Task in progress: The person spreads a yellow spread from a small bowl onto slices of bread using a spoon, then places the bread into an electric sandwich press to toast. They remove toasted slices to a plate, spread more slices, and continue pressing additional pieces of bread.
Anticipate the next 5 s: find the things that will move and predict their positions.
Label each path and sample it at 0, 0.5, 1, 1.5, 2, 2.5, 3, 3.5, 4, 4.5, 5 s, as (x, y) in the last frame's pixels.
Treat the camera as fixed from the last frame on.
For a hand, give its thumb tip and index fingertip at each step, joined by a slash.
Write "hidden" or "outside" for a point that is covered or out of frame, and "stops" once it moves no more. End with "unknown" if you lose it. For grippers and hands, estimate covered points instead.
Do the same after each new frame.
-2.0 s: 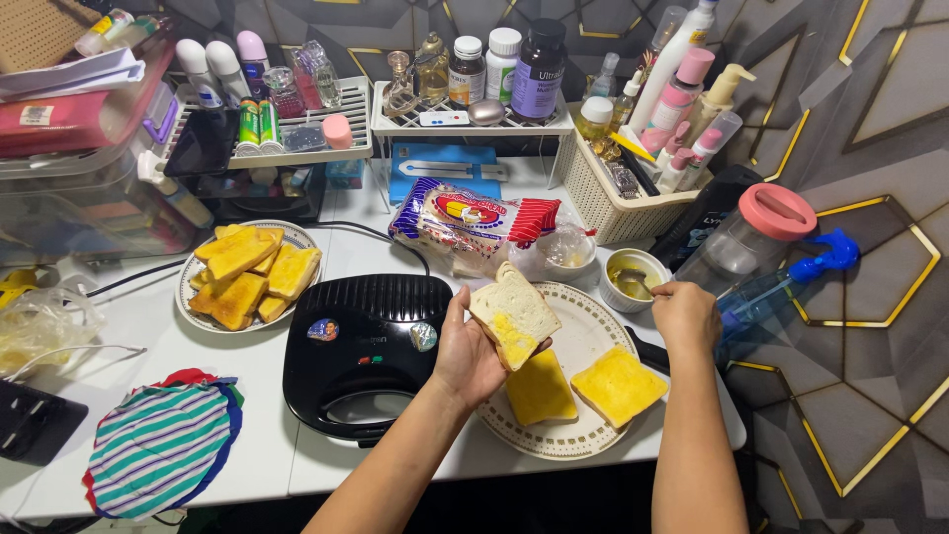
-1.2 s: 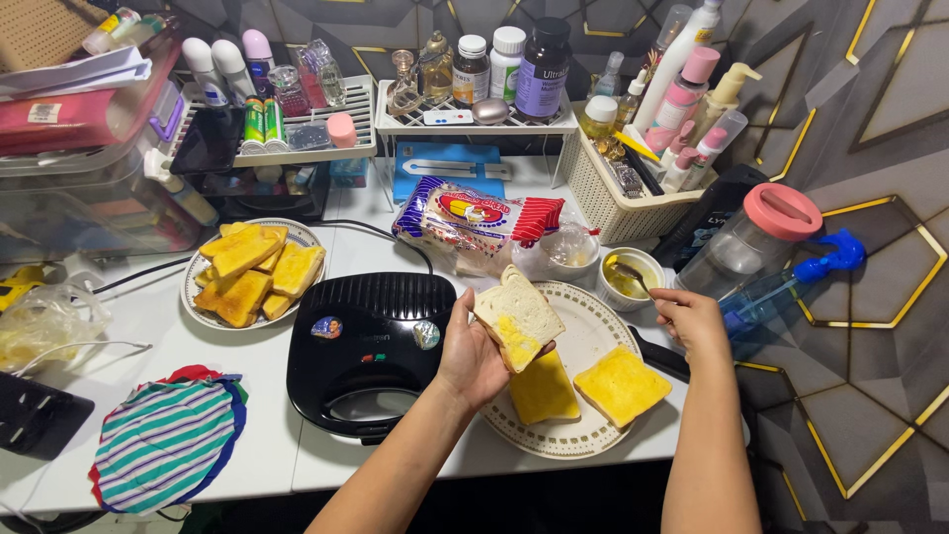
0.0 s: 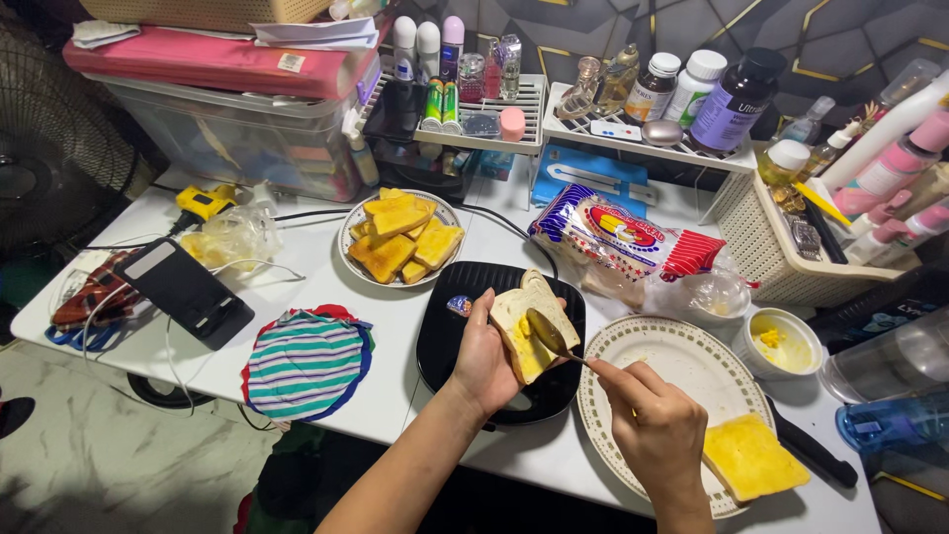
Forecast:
slice of white bread: (531, 326) (533, 328) (548, 328) (553, 327) (563, 332) (564, 334) (567, 340) (562, 335) (551, 330) (559, 334) (547, 331)
metal spoon: (568, 353) (595, 353) (585, 362) (598, 364) (597, 363) (583, 368) (597, 366) (592, 371) (611, 371) (603, 372) (635, 374)
left hand: (489, 291)/(547, 288) (489, 290)/(552, 290) (504, 295)/(567, 294) (507, 294)/(570, 291) (519, 296)/(570, 285) (525, 300)/(570, 282) (534, 303)/(579, 287) (520, 297)/(571, 283) (507, 293)/(571, 291) (514, 295)/(582, 295) (501, 293)/(569, 290)
right hand: (603, 382)/(593, 359) (628, 388)/(623, 359) (616, 395)/(610, 368) (622, 398)/(619, 369) (612, 396)/(613, 370) (628, 402)/(599, 374) (642, 395)/(616, 367) (640, 406)/(609, 373) (657, 402)/(642, 373) (646, 400)/(630, 373) (673, 416)/(657, 379)

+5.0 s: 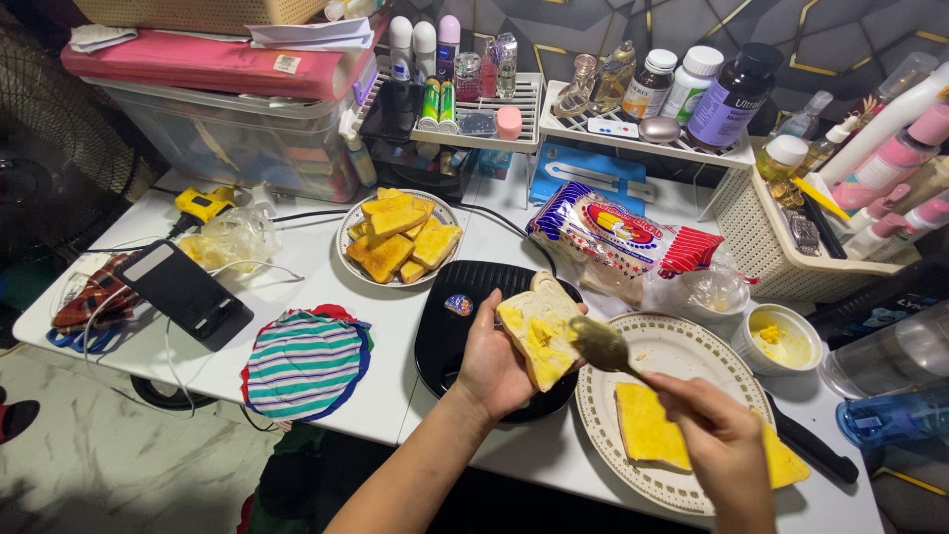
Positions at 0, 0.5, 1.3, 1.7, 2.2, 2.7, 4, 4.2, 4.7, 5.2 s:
slice of white bread: (541, 329) (534, 326) (526, 315) (528, 318) (537, 327) (545, 329) (543, 332) (545, 333) (548, 335) (550, 345)
metal spoon: (630, 371) (628, 373) (603, 367) (611, 359) (651, 343) (634, 365) (602, 374) (599, 372) (599, 367) (633, 331)
left hand: (495, 292)/(563, 288) (485, 286)/(554, 283) (475, 282)/(542, 275) (476, 286)/(544, 278) (483, 290)/(555, 285) (497, 302)/(561, 297) (491, 290)/(561, 289) (496, 294)/(563, 290) (497, 299)/(565, 294) (509, 303)/(565, 291)
right hand: (669, 412)/(652, 375) (695, 401)/(655, 373) (659, 404)/(626, 368) (673, 387)/(632, 360) (672, 369)/(658, 350) (652, 388)/(641, 369) (661, 395)/(632, 369) (653, 395)/(628, 369) (625, 393)/(615, 373) (676, 358)/(666, 336)

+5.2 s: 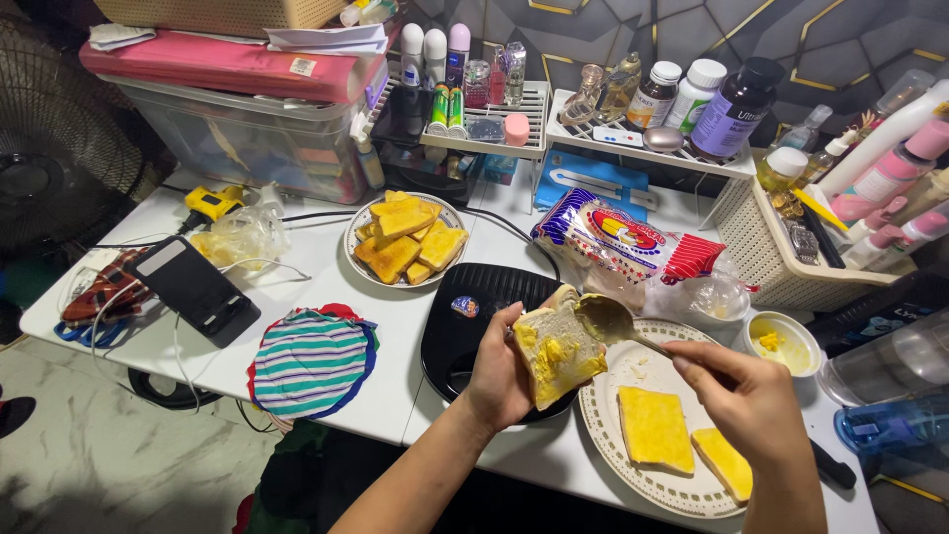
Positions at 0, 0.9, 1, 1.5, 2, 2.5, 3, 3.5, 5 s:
metal spoon: (639, 338) (654, 328) (649, 330) (629, 363) (614, 384) (605, 379) (619, 377) (608, 386) (601, 355)
left hand: (520, 306)/(575, 296) (526, 315)/(583, 326) (527, 314)/(584, 325) (518, 306)/(579, 311) (520, 301)/(582, 308) (523, 306)/(584, 314) (514, 301)/(581, 303) (514, 307)/(564, 290) (530, 312)/(592, 308)
right hand: (682, 365)/(672, 343) (702, 351)/(691, 328) (692, 351)/(681, 327) (672, 395)/(659, 364) (667, 403)/(646, 374) (652, 396)/(636, 371) (656, 398)/(643, 383) (641, 413)/(630, 397) (654, 391)/(630, 360)

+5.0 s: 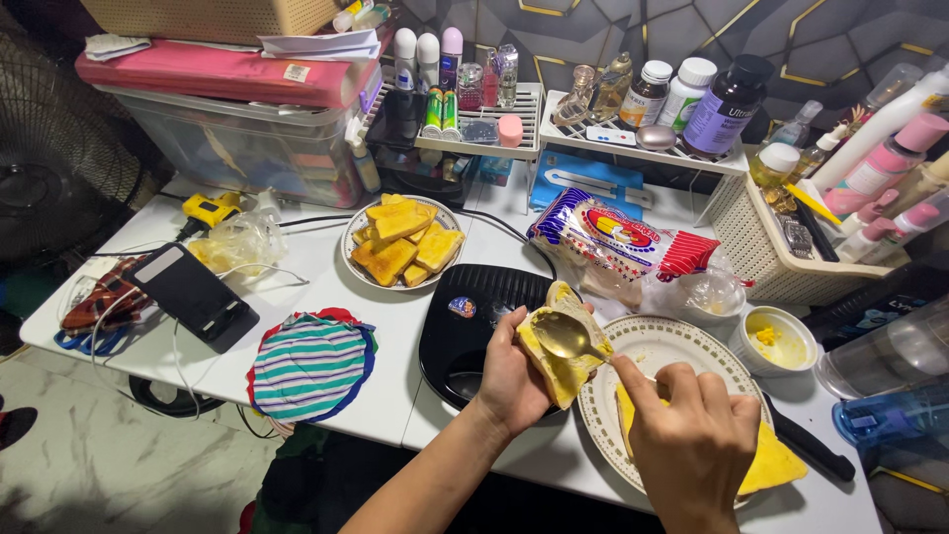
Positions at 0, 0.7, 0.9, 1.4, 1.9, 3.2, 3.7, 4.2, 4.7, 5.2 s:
slice of white bread: (562, 343) (549, 331) (549, 332) (552, 333) (557, 339) (556, 349) (540, 330) stops
metal spoon: (595, 352) (605, 351) (616, 365) (612, 368) (623, 342) (609, 348) (630, 360) (599, 351) (593, 356) (614, 354)
left hand: (524, 311)/(586, 304) (506, 302)/(565, 291) (503, 303)/(565, 291) (509, 305)/(574, 292) (513, 308)/(578, 293) (520, 315)/(578, 309) (505, 301)/(563, 289) (499, 303)/(560, 286) (498, 305)/(556, 284) (491, 301)/(549, 289)
right hand: (648, 385)/(623, 356) (672, 413)/(648, 376) (677, 415)/(648, 387) (647, 399)/(636, 387) (655, 385)/(659, 367) (662, 368)/(648, 352) (698, 397)/(669, 368) (660, 399)/(636, 378) (643, 406)/(623, 379) (653, 391)/(657, 373)

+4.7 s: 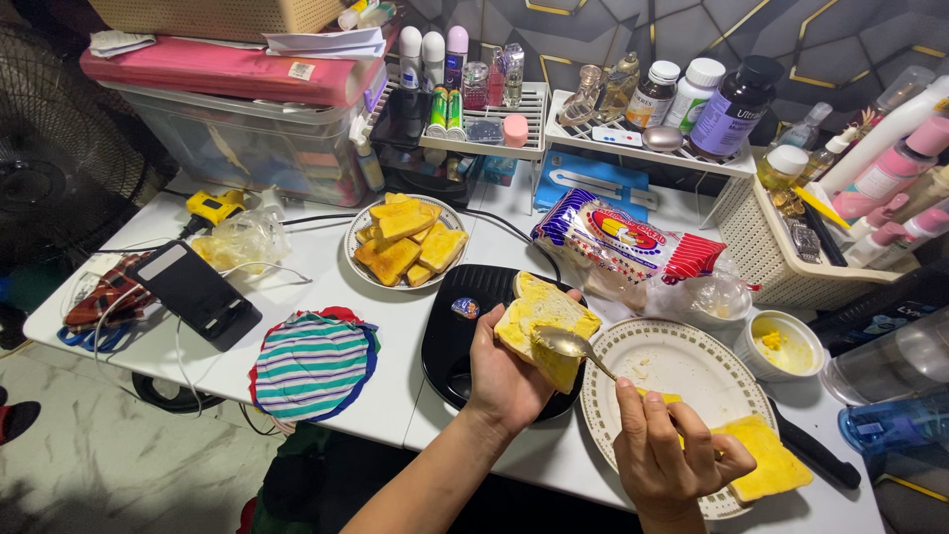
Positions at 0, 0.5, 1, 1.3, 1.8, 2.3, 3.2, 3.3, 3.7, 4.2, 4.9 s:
slice of white bread: (544, 326) (542, 329) (544, 328) (549, 332) (551, 340) stops
metal spoon: (596, 359) (618, 357) (605, 379) (601, 379) (608, 371) (598, 362) (607, 369) (604, 370) (593, 374) (633, 369) (628, 379)
left hand: (501, 307)/(560, 286) (495, 303)/(553, 291) (499, 300)/(549, 285) (506, 301)/(559, 289) (516, 301)/(573, 310) (509, 302)/(568, 303) (508, 303)/(573, 303) (512, 303)/(578, 305) (512, 303)/(574, 306) (509, 297)/(579, 304) (506, 295)/(580, 300)
right hand: (647, 410)/(626, 383) (657, 395)/(661, 377) (649, 408)/(644, 389) (647, 406)/(640, 385) (635, 393)/(622, 389) (653, 403)/(635, 380) (644, 404)/(641, 386) (643, 401)/(642, 385) (652, 411)/(627, 387) (677, 402)/(674, 384) (672, 412)/(661, 385)

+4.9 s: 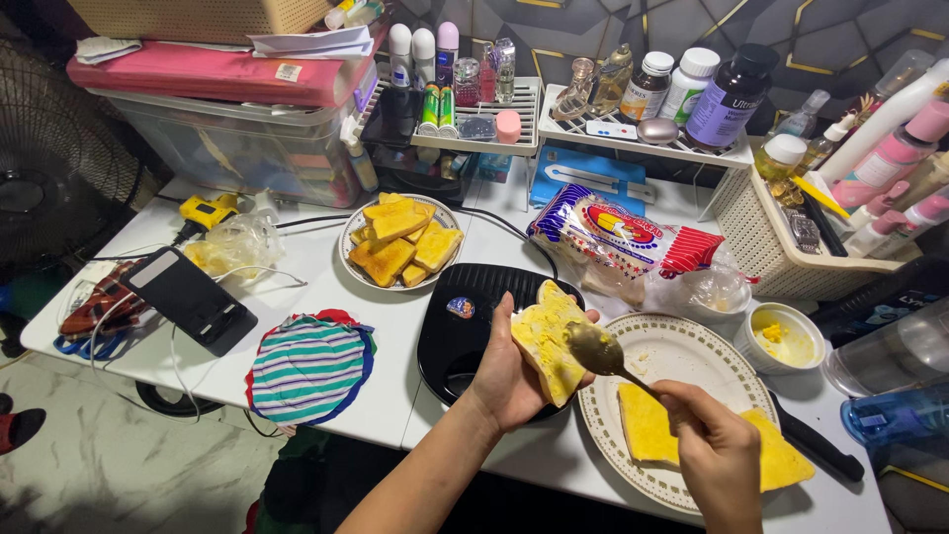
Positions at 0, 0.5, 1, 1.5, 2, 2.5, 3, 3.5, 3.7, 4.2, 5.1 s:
metal spoon: (626, 374) (601, 397) (626, 375) (596, 381) (610, 355) (607, 356) (619, 356) (605, 379) (631, 380) (619, 387) (620, 386)
right hand: (671, 406)/(660, 379) (671, 431)/(644, 403) (678, 415)/(665, 390) (657, 411)/(637, 395) (652, 385)/(651, 369) (643, 385)/(646, 371) (671, 394)/(663, 374) (675, 418)/(650, 395) (688, 418)/(678, 391) (669, 410)/(664, 395) (661, 409)/(660, 397)

